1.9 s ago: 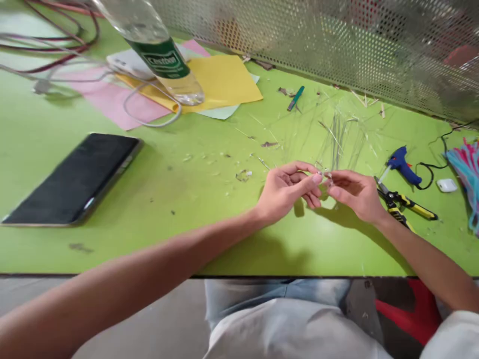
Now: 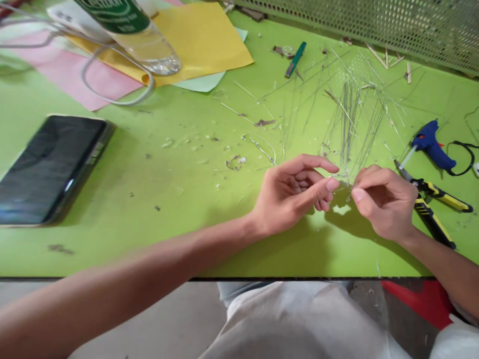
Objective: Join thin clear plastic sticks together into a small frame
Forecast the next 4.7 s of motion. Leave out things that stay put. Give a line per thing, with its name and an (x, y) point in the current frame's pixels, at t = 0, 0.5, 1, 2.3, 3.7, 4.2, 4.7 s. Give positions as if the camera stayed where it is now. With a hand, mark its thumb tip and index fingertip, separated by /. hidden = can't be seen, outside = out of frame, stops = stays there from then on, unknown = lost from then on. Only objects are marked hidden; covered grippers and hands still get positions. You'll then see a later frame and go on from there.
left hand: (356, 182)/(336, 176) (358, 185)/(332, 184) (358, 181)/(327, 183) (356, 187)/(338, 189) (348, 183)/(329, 191) stops
right hand: (350, 190)/(355, 200) (348, 189)/(357, 200) (348, 187)/(352, 185) (343, 196)/(343, 202) (345, 189)/(345, 186) (347, 185)/(342, 191) (349, 189)/(342, 188)

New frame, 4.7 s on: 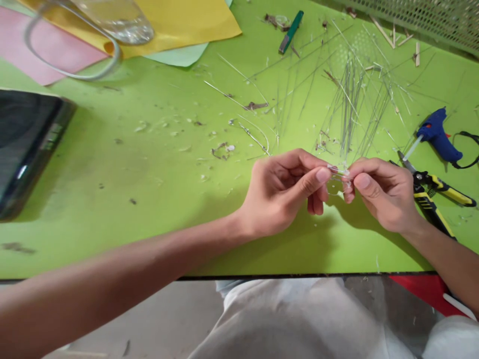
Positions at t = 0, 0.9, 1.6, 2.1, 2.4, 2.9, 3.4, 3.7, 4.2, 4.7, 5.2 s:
small clear plastic stick frame: (339, 176) (339, 175) (339, 174) (339, 176) (342, 181) (346, 175) (348, 167) (346, 165) (347, 167) (345, 172) (346, 174)
left hand: (353, 171)/(328, 182) (356, 171)/(332, 182) (355, 173)/(334, 179) (356, 174)/(334, 179) (352, 182)/(336, 188) (356, 181)/(336, 181) (359, 179)/(339, 174) (355, 176)/(337, 172) (358, 180)/(339, 175) (360, 185)/(337, 180) (363, 190)/(339, 179)
right hand: (351, 182)/(343, 181) (352, 180)/(347, 184) (352, 179)/(347, 179) (354, 178)/(348, 179) (355, 185)/(349, 190) (358, 175)/(350, 172) (357, 167)/(351, 160) (352, 163)/(349, 162) (350, 167)/(349, 161) (350, 172)/(349, 170) (351, 173)/(353, 172)

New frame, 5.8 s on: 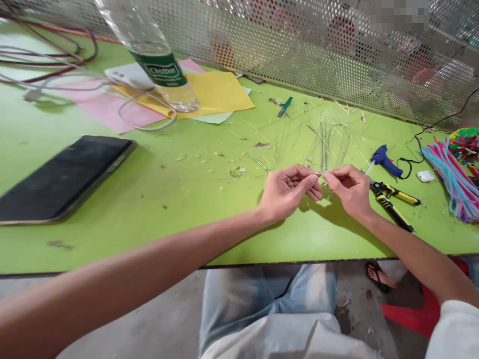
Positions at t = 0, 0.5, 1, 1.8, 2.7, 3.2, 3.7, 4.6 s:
right hand: (324, 174)/(328, 180) (324, 177)/(329, 177) (326, 177)/(329, 176) (329, 175)/(330, 181) (330, 179)/(333, 184) (330, 176)/(331, 178) (330, 174)/(332, 178) (334, 171)/(331, 170)

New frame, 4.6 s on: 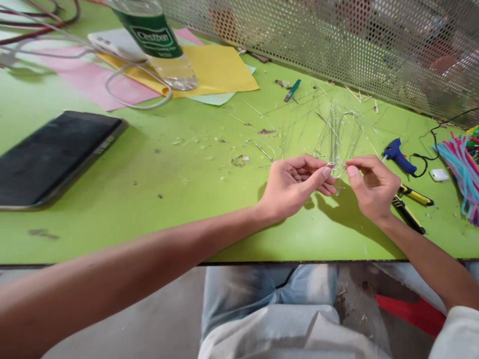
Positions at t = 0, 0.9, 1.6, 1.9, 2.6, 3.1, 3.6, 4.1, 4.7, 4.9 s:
left hand: (346, 170)/(329, 173) (343, 177)/(330, 179) (343, 170)/(327, 172) (343, 173)/(328, 175) (342, 179)/(330, 181) (346, 180)/(331, 182) (349, 179)/(333, 181) (343, 176)/(328, 174) (347, 187)/(330, 177) (346, 187)/(327, 174)
right hand: (349, 165)/(345, 165) (346, 173)/(342, 177) (343, 168)/(340, 167) (340, 167)/(342, 171) (339, 172)/(343, 177) (338, 174)/(344, 182) (341, 173)/(340, 177) (342, 165)/(337, 170) (338, 169)/(334, 175) (338, 168)/(335, 176)

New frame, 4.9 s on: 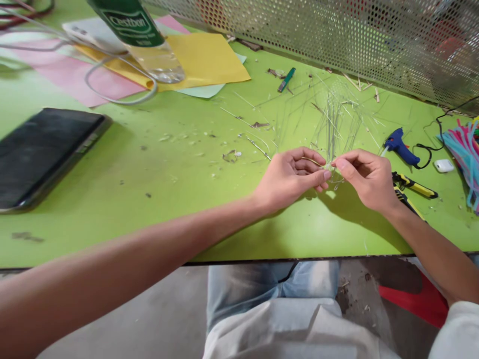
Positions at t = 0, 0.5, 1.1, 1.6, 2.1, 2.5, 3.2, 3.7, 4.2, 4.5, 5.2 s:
left hand: (343, 181)/(324, 168) (335, 180)/(330, 164) (340, 172)/(327, 156) (342, 174)/(323, 165) (345, 177)/(330, 172) (343, 176)/(328, 172) (340, 170)/(327, 165) (339, 169)/(331, 156) (327, 173)/(330, 163) (324, 175)/(331, 161) (323, 177)/(329, 169)
right hand: (335, 161)/(332, 169) (332, 162)/(332, 169) (339, 158)/(335, 163) (335, 162)/(328, 160) (339, 157)/(336, 160) (337, 162)/(331, 155) (326, 172)/(323, 144) (333, 167)/(328, 146) (332, 171)/(325, 147) stops

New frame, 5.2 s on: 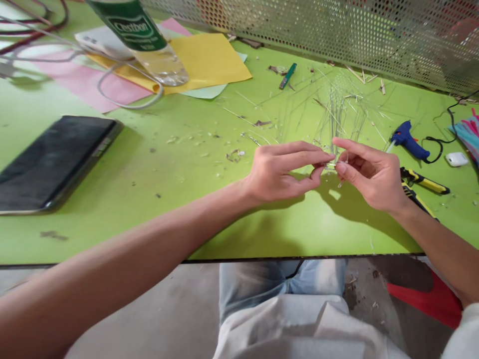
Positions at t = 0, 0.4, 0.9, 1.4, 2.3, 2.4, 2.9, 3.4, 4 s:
left hand: (327, 174)/(332, 166) (325, 167)/(339, 155) (329, 163)/(336, 155) (329, 151)/(320, 128) (338, 158)/(323, 164) (340, 159)/(323, 165) (337, 157)/(325, 161) (342, 169)/(336, 170) (342, 175)/(323, 173)

